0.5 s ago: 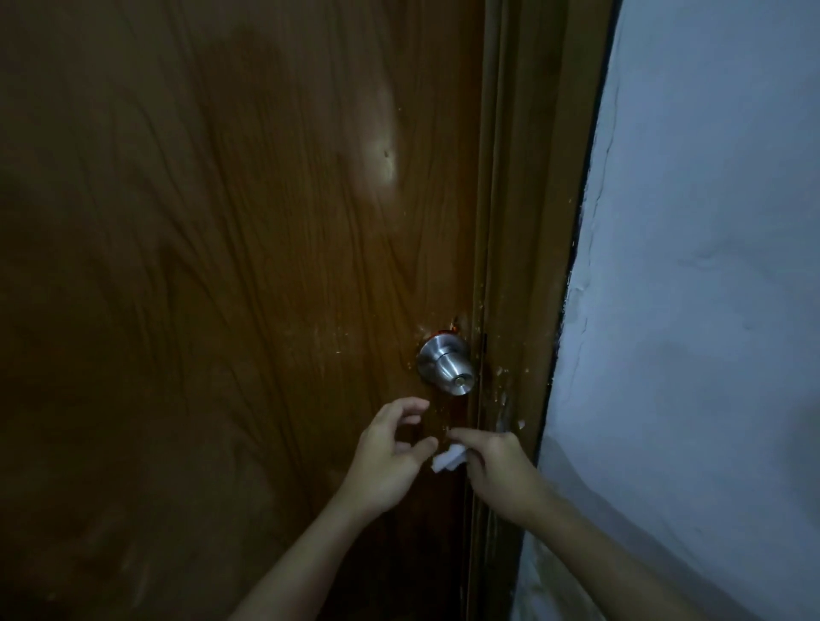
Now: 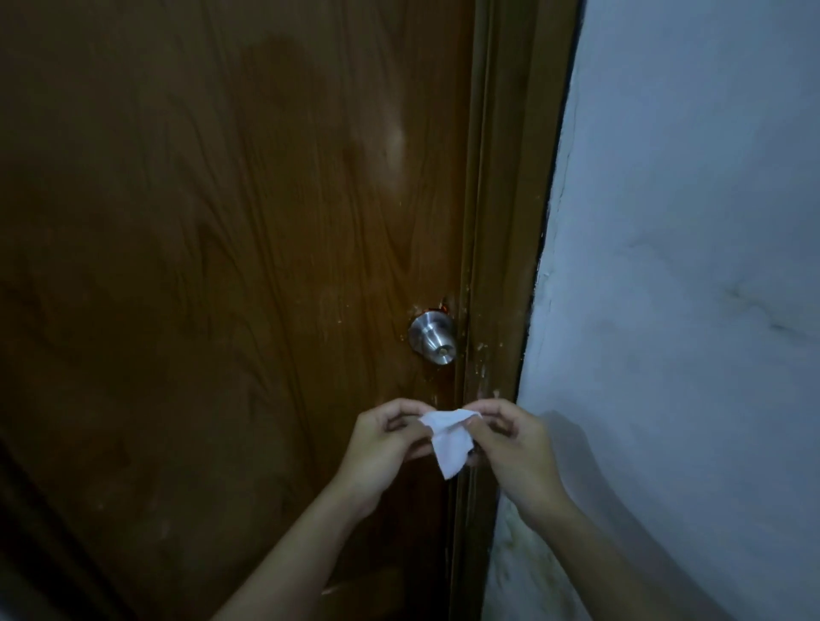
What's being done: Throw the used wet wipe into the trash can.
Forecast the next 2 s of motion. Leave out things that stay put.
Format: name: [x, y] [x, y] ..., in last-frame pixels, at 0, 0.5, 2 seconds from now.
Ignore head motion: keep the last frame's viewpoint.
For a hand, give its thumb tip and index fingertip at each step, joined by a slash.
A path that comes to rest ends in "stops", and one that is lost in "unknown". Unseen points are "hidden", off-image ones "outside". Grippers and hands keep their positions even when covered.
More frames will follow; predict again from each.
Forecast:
white wet wipe: [450, 438] outside outside
left hand: [433, 422]/[442, 415] outside outside
right hand: [467, 417]/[460, 411] outside outside

